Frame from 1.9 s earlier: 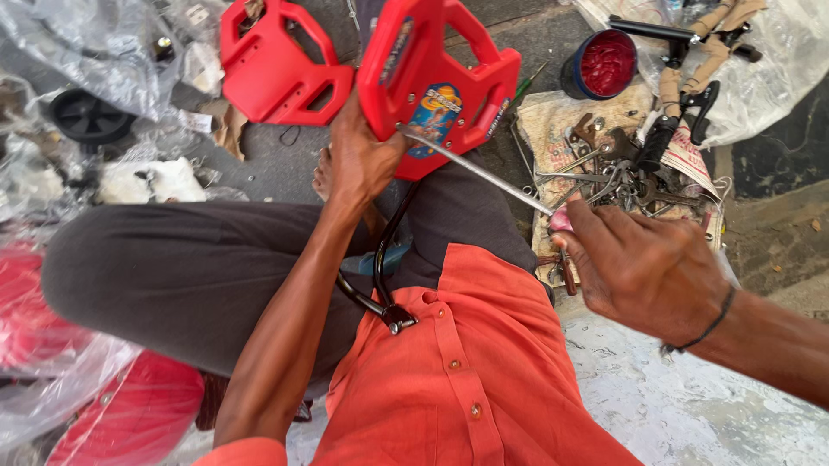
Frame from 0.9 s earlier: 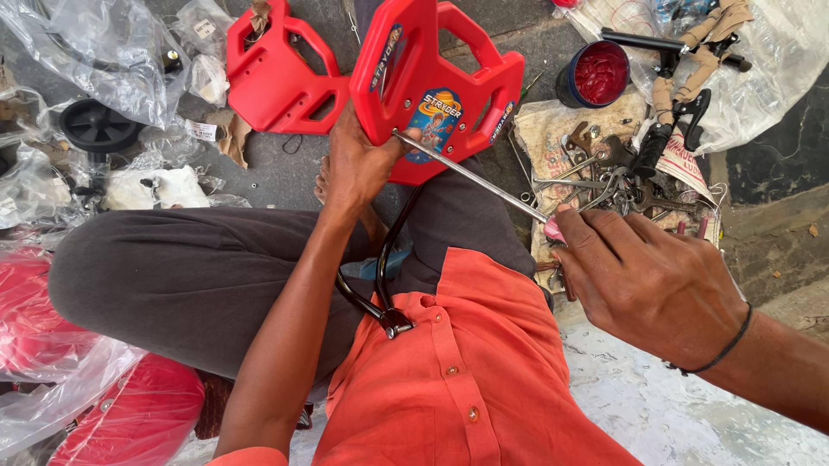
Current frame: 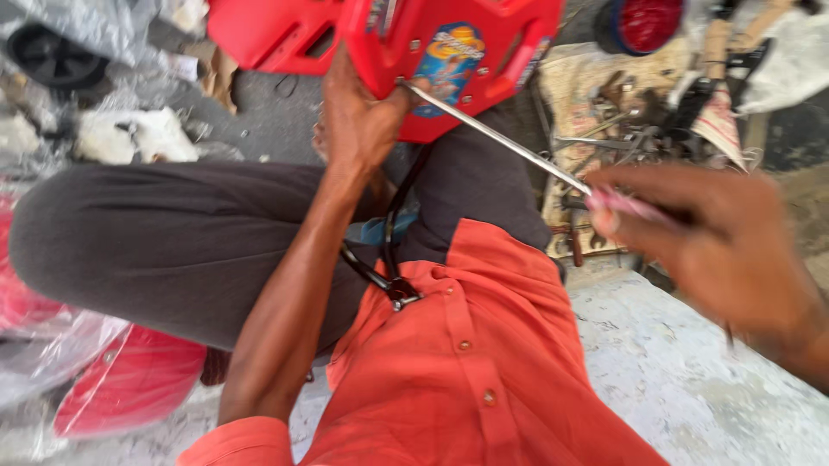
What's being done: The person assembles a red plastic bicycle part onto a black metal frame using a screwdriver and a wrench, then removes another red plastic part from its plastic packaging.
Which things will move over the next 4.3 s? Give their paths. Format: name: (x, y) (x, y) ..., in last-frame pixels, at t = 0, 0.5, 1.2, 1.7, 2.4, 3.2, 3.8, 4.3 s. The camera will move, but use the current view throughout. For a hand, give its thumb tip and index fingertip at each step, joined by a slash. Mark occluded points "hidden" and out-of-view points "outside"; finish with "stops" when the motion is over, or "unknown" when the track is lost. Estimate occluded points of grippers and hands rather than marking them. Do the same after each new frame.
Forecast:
red plastic backrest with black metal frame: (443, 54) (576, 93) (527, 178) (531, 180) (522, 161) (485, 43) (468, 31) (461, 25)
long screwdriver with pink handle: (541, 163) outside (513, 152) (539, 150) (521, 221) (654, 170) (553, 159) (550, 165)
small silver open-end wrench: hidden (608, 36) (540, 184) (592, 170) (557, 174) outside outside outside
left hand: (424, 79)/(392, 35) (500, 133)/(511, 96) (476, 205)/(506, 160) (470, 215)/(514, 157) (506, 203)/(523, 143) (471, 65)/(456, 16) (444, 55)/(433, 9) (438, 56)/(427, 6)
right hand: (612, 229)/(612, 181) outside (585, 219)/(580, 197) (633, 198)/(650, 192) (631, 208)/(616, 176) (701, 271)/(711, 187) (600, 235)/(604, 200) (598, 241)/(613, 198)

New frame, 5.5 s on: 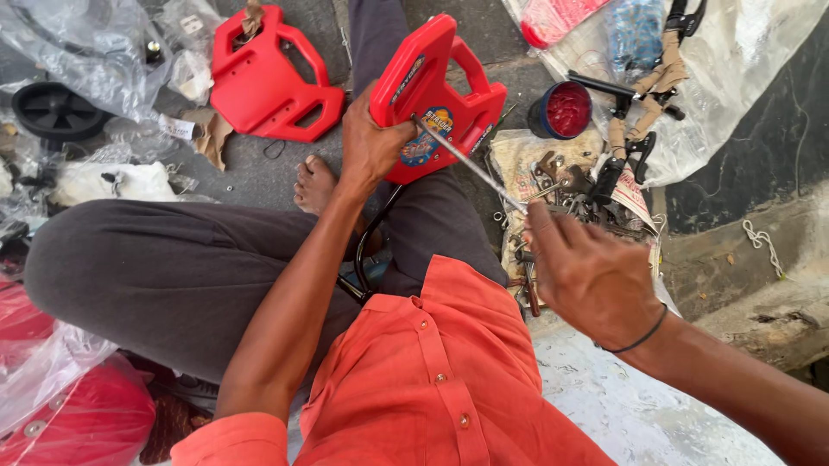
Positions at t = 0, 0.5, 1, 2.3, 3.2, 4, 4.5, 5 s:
red plastic backrest with black metal frame: (427, 110) (420, 109) (445, 146) (410, 144) (370, 247) (372, 232) (365, 226) (364, 229)
long screwdriver with pink handle: (492, 184) (490, 193) (651, 127) (548, 45) (464, 161) (483, 193) (471, 168) (477, 150)
small silver open-end wrench: hidden hidden (473, 72) (540, 41) (461, 230) (441, 229) (439, 218) (449, 213)
left hand: (411, 127)/(403, 93) (405, 125)/(398, 88) (421, 173)/(415, 132) (391, 234)/(377, 212) (427, 318)/(385, 241) (410, 301)/(385, 231) (385, 273)/(378, 230) (390, 283)/(380, 232)
right hand: (533, 242)/(535, 203) (524, 224)/(516, 213) (616, 130)/(609, 140) (526, 33)/(516, 49) (464, 235)/(465, 223) (457, 220)/(461, 231) (451, 208)/(447, 210) (466, 199)/(459, 201)

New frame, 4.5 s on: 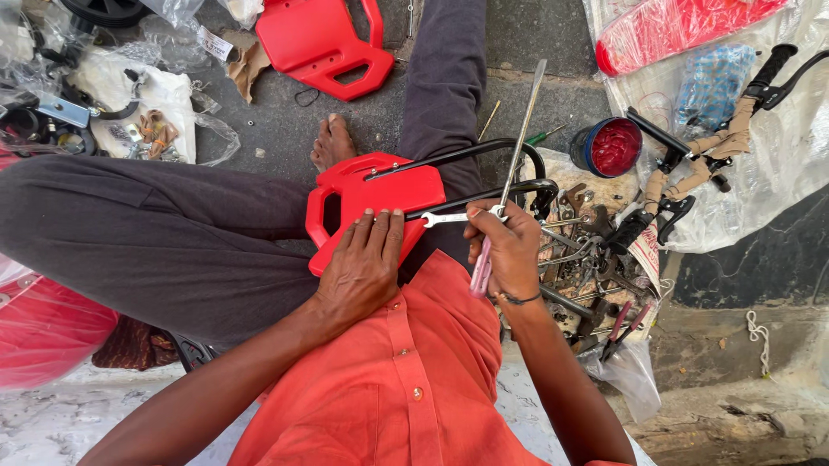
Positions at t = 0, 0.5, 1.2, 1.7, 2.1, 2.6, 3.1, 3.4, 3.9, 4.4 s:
red plastic backrest with black metal frame: (382, 201) (379, 204) (371, 202) (371, 203) (392, 186) (387, 161) (382, 195) stops
long screwdriver with pink handle: (510, 176) (524, 160) (487, 165) (480, 190) (499, 221) (467, 256) (464, 265) (465, 256) (461, 258) (456, 254)
small silver open-end wrench: (460, 217) (472, 216) (434, 205) (429, 225) (417, 187) (392, 118) (375, 121) (367, 133) (382, 127) (378, 118)
left hand: (387, 255)/(394, 209) (389, 266)/(394, 213) (395, 267)/(382, 194) (398, 266)/(411, 197) (384, 217)/(398, 162) (375, 171)/(394, 125) (366, 177)/(370, 156) (362, 193)/(368, 165) (397, 148)/(375, 174) (382, 139)/(362, 166)
right hand: (476, 211)/(471, 211) (494, 207)/(486, 206) (462, 193)/(457, 190) (441, 229)/(442, 229) (498, 289)/(496, 235) (496, 316)/(497, 279) (498, 318)/(504, 287) (509, 311)/(509, 287) (504, 312)/(499, 288) (500, 309)/(496, 287)

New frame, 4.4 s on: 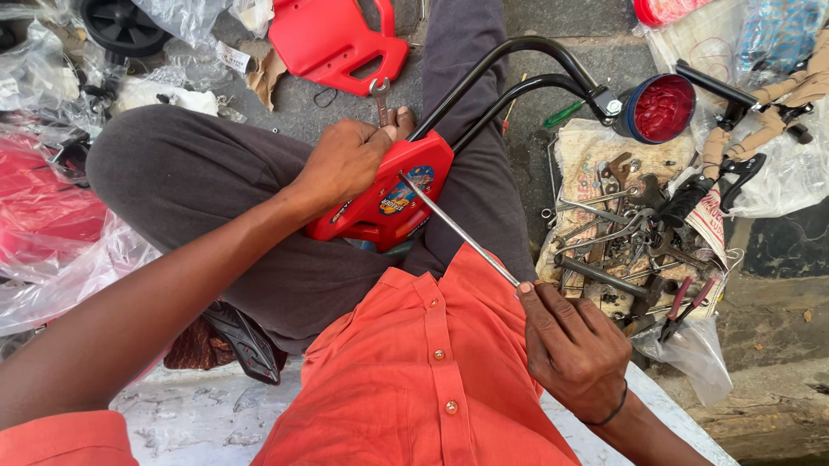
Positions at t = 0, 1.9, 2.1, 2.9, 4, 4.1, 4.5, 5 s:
long screwdriver with pink handle: (479, 250) (477, 246) (488, 264) (488, 265) (465, 261) (467, 266) (466, 272) (466, 257)
left hand: (388, 131)/(374, 162) (386, 126)/(363, 157) (387, 124)/(363, 154) (388, 124)/(365, 157) (388, 136)/(389, 158) (391, 145)/(390, 154) (393, 146)/(390, 155) (392, 146)/(379, 159)
right hand: (536, 307)/(527, 284) (524, 294)/(526, 288) (525, 289)/(513, 302) (528, 291)/(509, 306) (501, 315)/(519, 290) (501, 317)/(517, 293) (511, 312)/(492, 317) (499, 314)/(513, 290)

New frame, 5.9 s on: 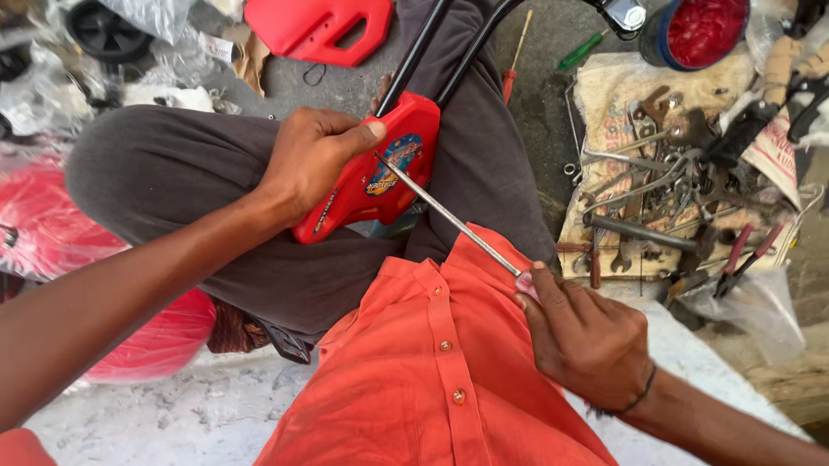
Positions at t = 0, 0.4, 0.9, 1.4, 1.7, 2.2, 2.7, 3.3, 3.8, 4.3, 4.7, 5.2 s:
red plastic backrest with black metal frame: (382, 166) (373, 170) (377, 169) (366, 172) (366, 165) (372, 170) (373, 172) (373, 180) (406, 199) stops
long screwdriver with pink handle: (473, 237) (474, 257) (476, 249) (465, 254) (467, 270) (467, 241) (481, 269) (555, 165) (365, 19) (409, 6) (416, 12) (421, 14)
small silver open-end wrench: hidden hidden hidden hidden hidden hidden hidden hidden (401, 203) (410, 187) (374, 198) (376, 210)
left hand: (376, 131)/(372, 142) (362, 141)/(360, 141) (369, 136)/(360, 138) (353, 143)/(351, 144) (350, 146)/(349, 141) (363, 141)/(357, 141) (360, 151)/(359, 142) (368, 142)/(362, 147) (387, 230)/(410, 183) (392, 218)/(401, 175) (367, 209)/(373, 197) (374, 223)/(379, 194)
right hand: (527, 295)/(540, 267) (522, 306)/(523, 282) (523, 298)/(524, 278) (509, 312)/(515, 279) (526, 321)/(518, 304) (527, 299)/(529, 263) (541, 311)/(525, 290) (516, 204)/(527, 174) (411, 106)/(428, 93) (428, 100)/(447, 98) (431, 98)/(448, 98) (433, 97)/(455, 99)

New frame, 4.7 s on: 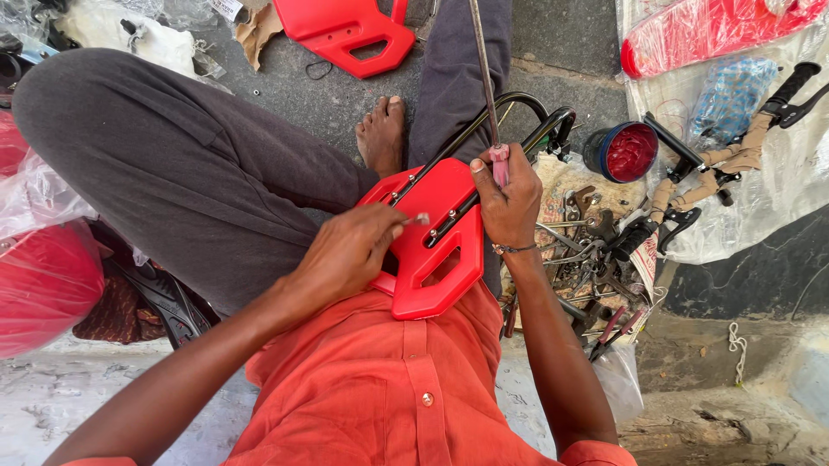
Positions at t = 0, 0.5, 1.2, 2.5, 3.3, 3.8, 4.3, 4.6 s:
red plastic backrest with black metal frame: (427, 230) (426, 233) (426, 230) (419, 225) (391, 184) stops
long screwdriver with pink handle: (490, 97) (491, 100) (491, 101) (482, 93) (466, 283) (460, 273) stops
small silver open-end wrench: (407, 223) (403, 233) (417, 239) (424, 230) hidden hidden hidden hidden
left hand: (401, 231)/(403, 221) (397, 244)/(411, 220) (400, 257)/(420, 229) (442, 309)/(420, 223) (343, 211)/(359, 182) (342, 206)/(358, 187) stops
right hand: (475, 160)/(486, 165) (475, 160)/(489, 168) (475, 160)/(490, 170) (461, 157)/(471, 155) (489, 337)/(502, 307) (498, 334)/(505, 306) (503, 328)/(508, 309) (502, 327)/(507, 308)

